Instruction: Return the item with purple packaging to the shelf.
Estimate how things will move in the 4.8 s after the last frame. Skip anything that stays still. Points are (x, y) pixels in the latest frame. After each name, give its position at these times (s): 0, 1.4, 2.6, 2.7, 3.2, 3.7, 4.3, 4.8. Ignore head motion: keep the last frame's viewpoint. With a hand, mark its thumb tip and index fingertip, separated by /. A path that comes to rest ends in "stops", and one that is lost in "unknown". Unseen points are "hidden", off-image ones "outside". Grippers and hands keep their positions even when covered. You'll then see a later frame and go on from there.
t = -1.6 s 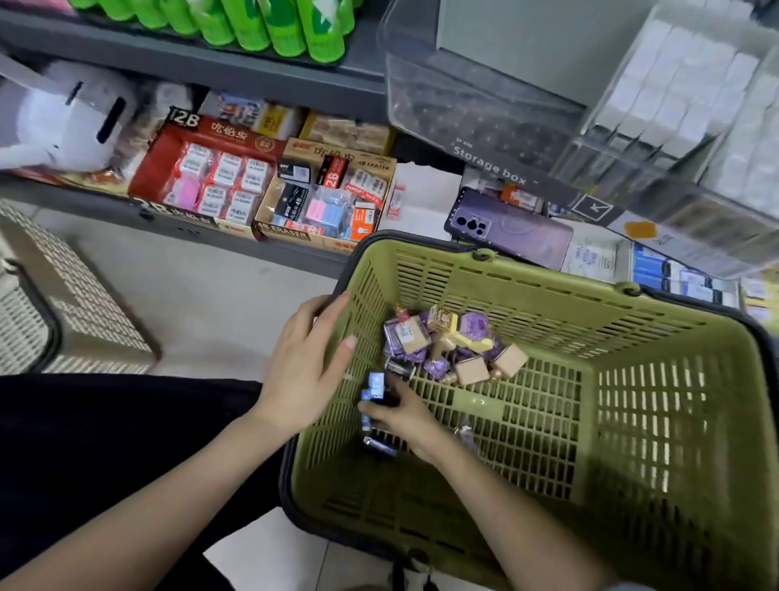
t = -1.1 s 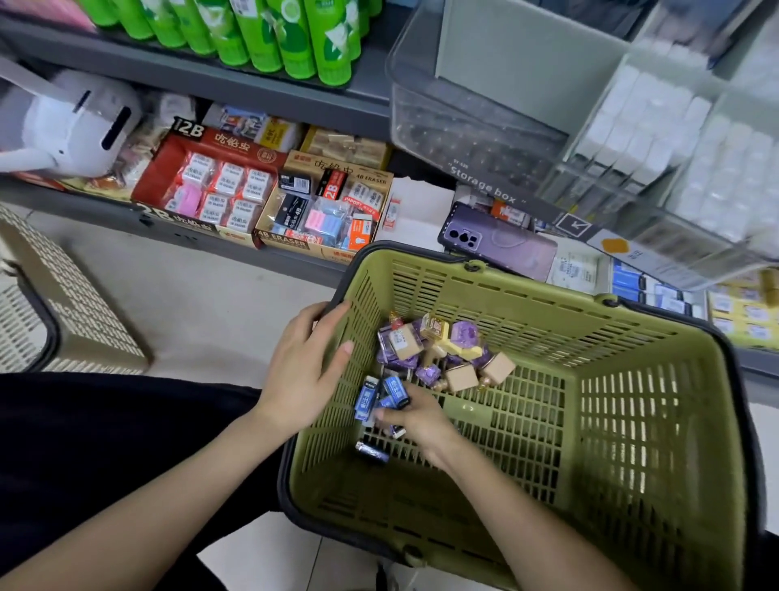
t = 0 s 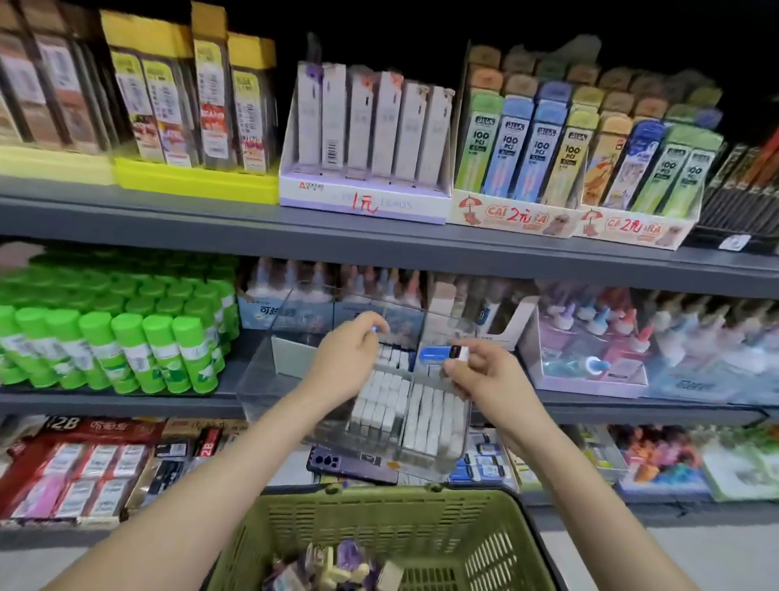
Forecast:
small blue eraser: (441, 353) (413, 351) (407, 364) (406, 365) (411, 355) (410, 322) (393, 330) (391, 333)
small blue eraser: (376, 328) hidden (374, 318) (373, 317) (373, 317) (373, 317) (364, 310) (370, 315)
left hand: (373, 326)/(389, 327) (410, 342)/(387, 301) (376, 321)/(375, 302) (377, 322)/(371, 308) (379, 320)/(373, 308) (381, 319)/(374, 306) (373, 314)/(365, 292) (377, 321)/(369, 297)
right hand: (443, 360)/(440, 345) (410, 330)/(410, 315) (397, 346)/(398, 344) (396, 345)/(396, 343) (402, 345)/(402, 336) (414, 297)/(411, 305) (395, 328)/(402, 317) (397, 342)/(404, 332)

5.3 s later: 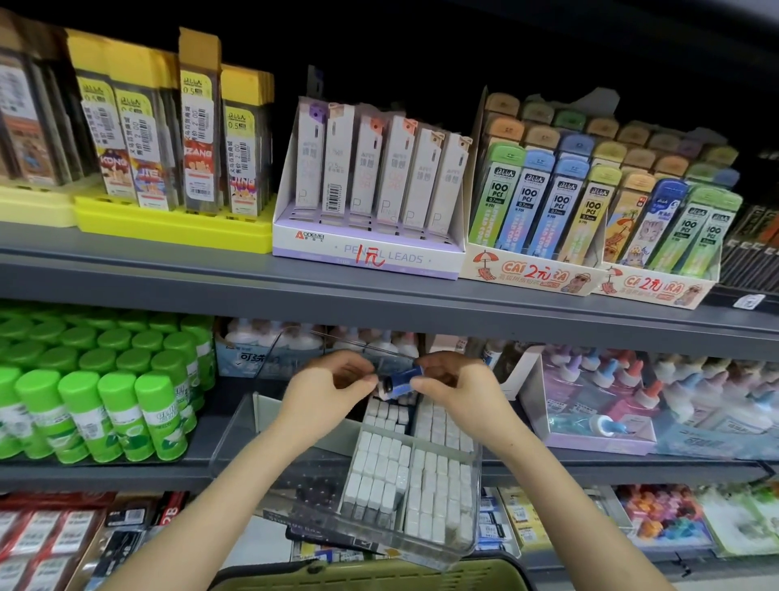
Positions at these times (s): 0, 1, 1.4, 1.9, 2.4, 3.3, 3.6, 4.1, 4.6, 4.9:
clear plastic storage box: (353, 457) (368, 439) stops
left hand: (373, 377)/(375, 370) (378, 400)/(378, 368) (344, 414)/(337, 393) outside outside outside outside outside outside outside
right hand: (408, 374)/(410, 360) (402, 399)/(407, 385) (436, 485)/(429, 479) outside outside outside outside outside outside outside

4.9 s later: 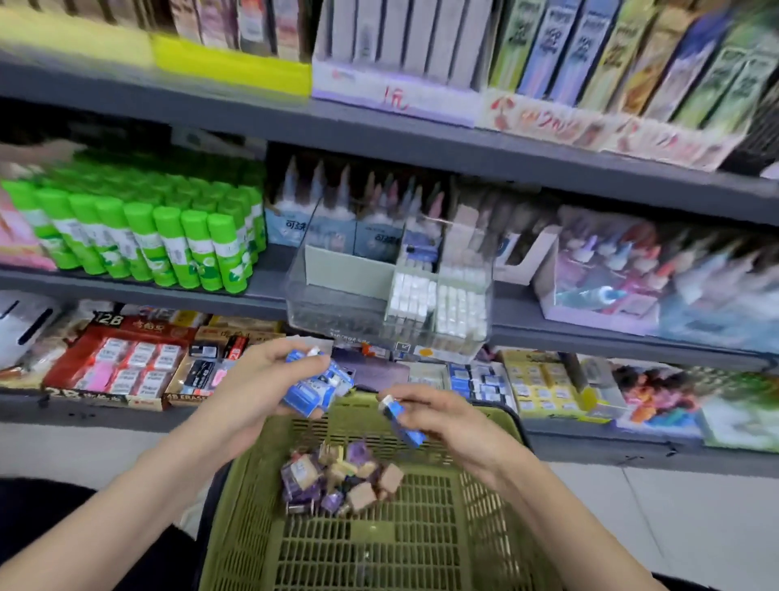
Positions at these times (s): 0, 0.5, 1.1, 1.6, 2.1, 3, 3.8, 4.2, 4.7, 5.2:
bunch of blue erasers: (316, 385) (368, 271) (366, 254) (383, 255) (363, 250) (397, 260) (371, 260) (390, 253) (400, 255) (394, 259)
single blue eraser: (402, 420) (441, 250) (420, 255) hidden hidden hidden hidden hidden hidden hidden
left hand: (331, 360)/(329, 357) (378, 249)/(377, 250) (374, 236)/(370, 235) (396, 236)/(392, 240) (376, 229)/(372, 238) (412, 234)/(418, 250) (380, 249)/(383, 246) (389, 242)/(395, 244) (399, 237)/(413, 245) (391, 262)/(396, 252)
right hand: (396, 424)/(381, 401) (442, 250)/(450, 238) (423, 258)/(426, 245) (405, 252)/(402, 248) (438, 242)/(429, 242) (413, 254)/(409, 249) (430, 233)/(434, 227) (417, 238)/(411, 233) (423, 251)/(421, 238) (437, 226)/(437, 218)

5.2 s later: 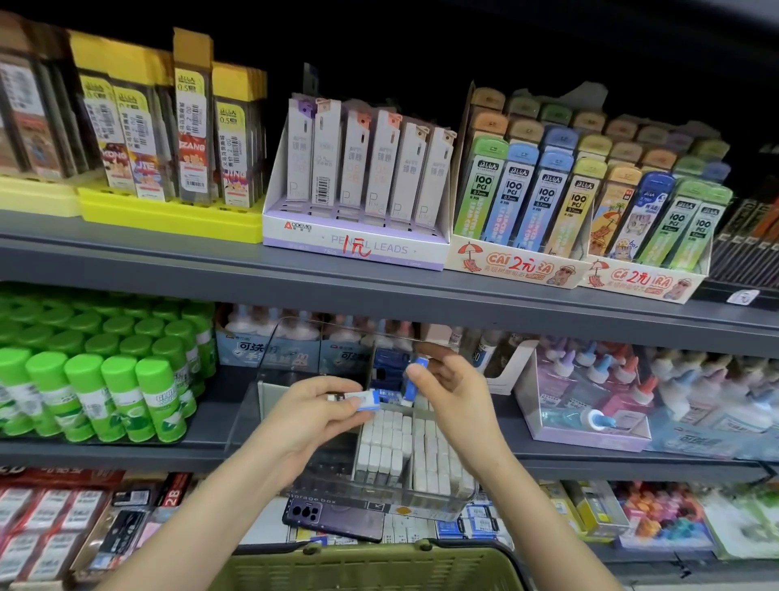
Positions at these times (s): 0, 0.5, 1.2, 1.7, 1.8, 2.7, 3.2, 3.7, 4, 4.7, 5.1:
bunch of blue erasers: (360, 400) (342, 391) (386, 395) (395, 364) (389, 375) (397, 366) stops
left hand: (357, 405)/(362, 392) (338, 402)/(337, 385) (379, 394)/(384, 390) (356, 454)/(334, 426) (352, 465)/(329, 430) (334, 470)/(305, 433) outside outside outside outside outside/(320, 565)
right hand: (406, 366)/(406, 357) (403, 376)/(398, 372) (378, 404)/(377, 380) (389, 368)/(395, 354) (383, 377)/(380, 371) (428, 491)/(421, 488) outside outside outside outside outside/(407, 568)

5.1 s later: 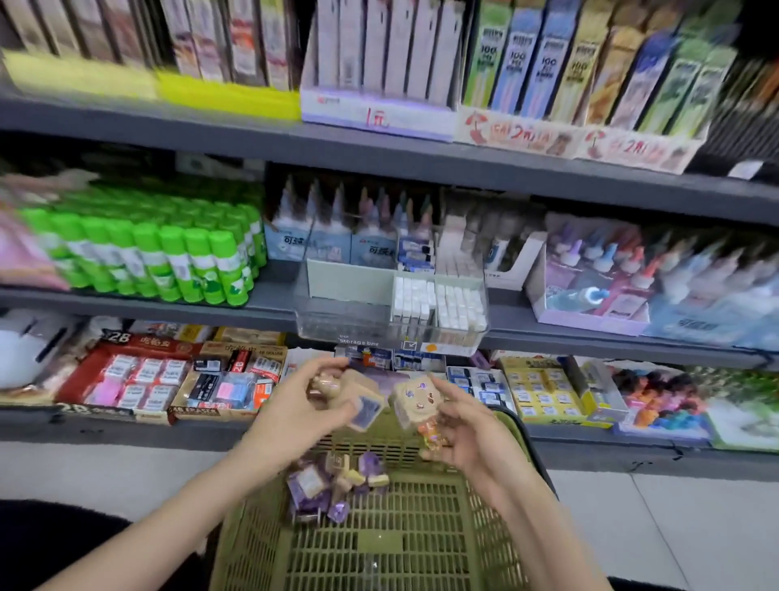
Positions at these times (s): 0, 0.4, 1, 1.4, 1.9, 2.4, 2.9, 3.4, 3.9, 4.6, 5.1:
beige cube with orange figurine: (417, 403) (363, 252) (339, 257) (328, 259) stops
beige cube with figurine: (357, 400) (296, 294) (309, 292) (312, 297) (313, 297) (317, 276) (332, 259) (346, 256) (363, 247) (359, 264) (358, 259)
left hand: (363, 403)/(354, 364) (303, 295)/(296, 274) (313, 291)/(310, 270) (316, 295)/(309, 278) (315, 295)/(312, 279) (318, 270)/(317, 262) (321, 249)/(325, 224) (357, 271)/(351, 234) (323, 280)/(302, 248) (318, 283)/(306, 242) (306, 285)/(296, 252)
right hand: (433, 410)/(419, 379) (387, 253)/(373, 244) (329, 263)/(334, 251) (328, 268)/(332, 261) (336, 262)/(339, 251) (308, 299)/(311, 255) (335, 269)/(326, 251) (334, 260)/(344, 251) (357, 252)/(368, 234) (378, 259)/(365, 244) (384, 271)/(389, 258)

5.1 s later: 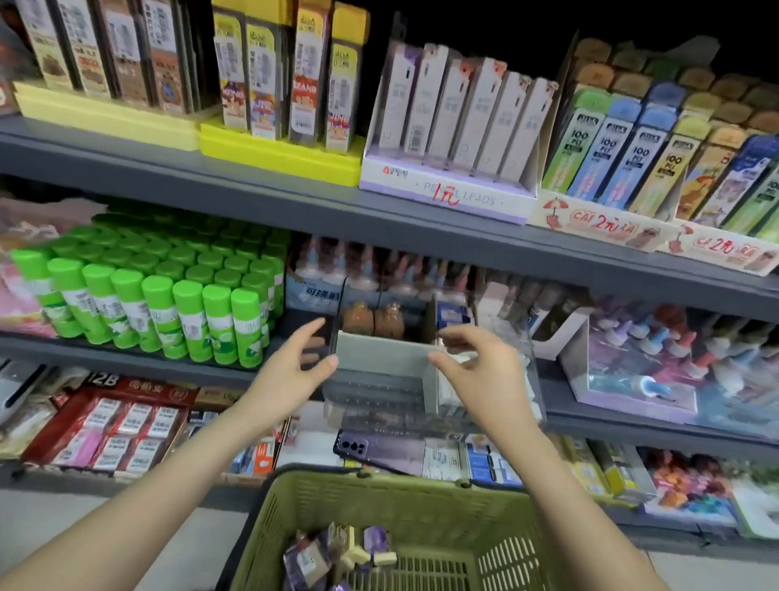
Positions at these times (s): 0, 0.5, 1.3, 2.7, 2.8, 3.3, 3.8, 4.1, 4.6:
beige cube with barcode label: (312, 562) (312, 562) (315, 561) (294, 542) (295, 540) (293, 544) (358, 495) (381, 407) (347, 320)
beige cube with figurine: hidden hidden hidden (350, 552) (345, 550) (351, 557) (405, 478) (434, 369) (428, 296)
small purple packaged item: (376, 540) (376, 540) (388, 542) outside outside outside outside outside hidden
left hand: (337, 355)/(325, 313) (242, 538)/(238, 516) (324, 577)/(312, 537) (303, 565)/(302, 520) (308, 561)/(299, 517) (305, 560)/(292, 515) (385, 525)/(374, 444) (402, 420)/(389, 368) (363, 327)/(346, 294)
right hand: (429, 350)/(435, 334) outside/(367, 561) (373, 560)/(392, 526) (348, 555)/(363, 544) (332, 561)/(356, 549) (348, 569)/(353, 554) (411, 492)/(391, 454) (425, 391)/(437, 366) (415, 297)/(432, 293)

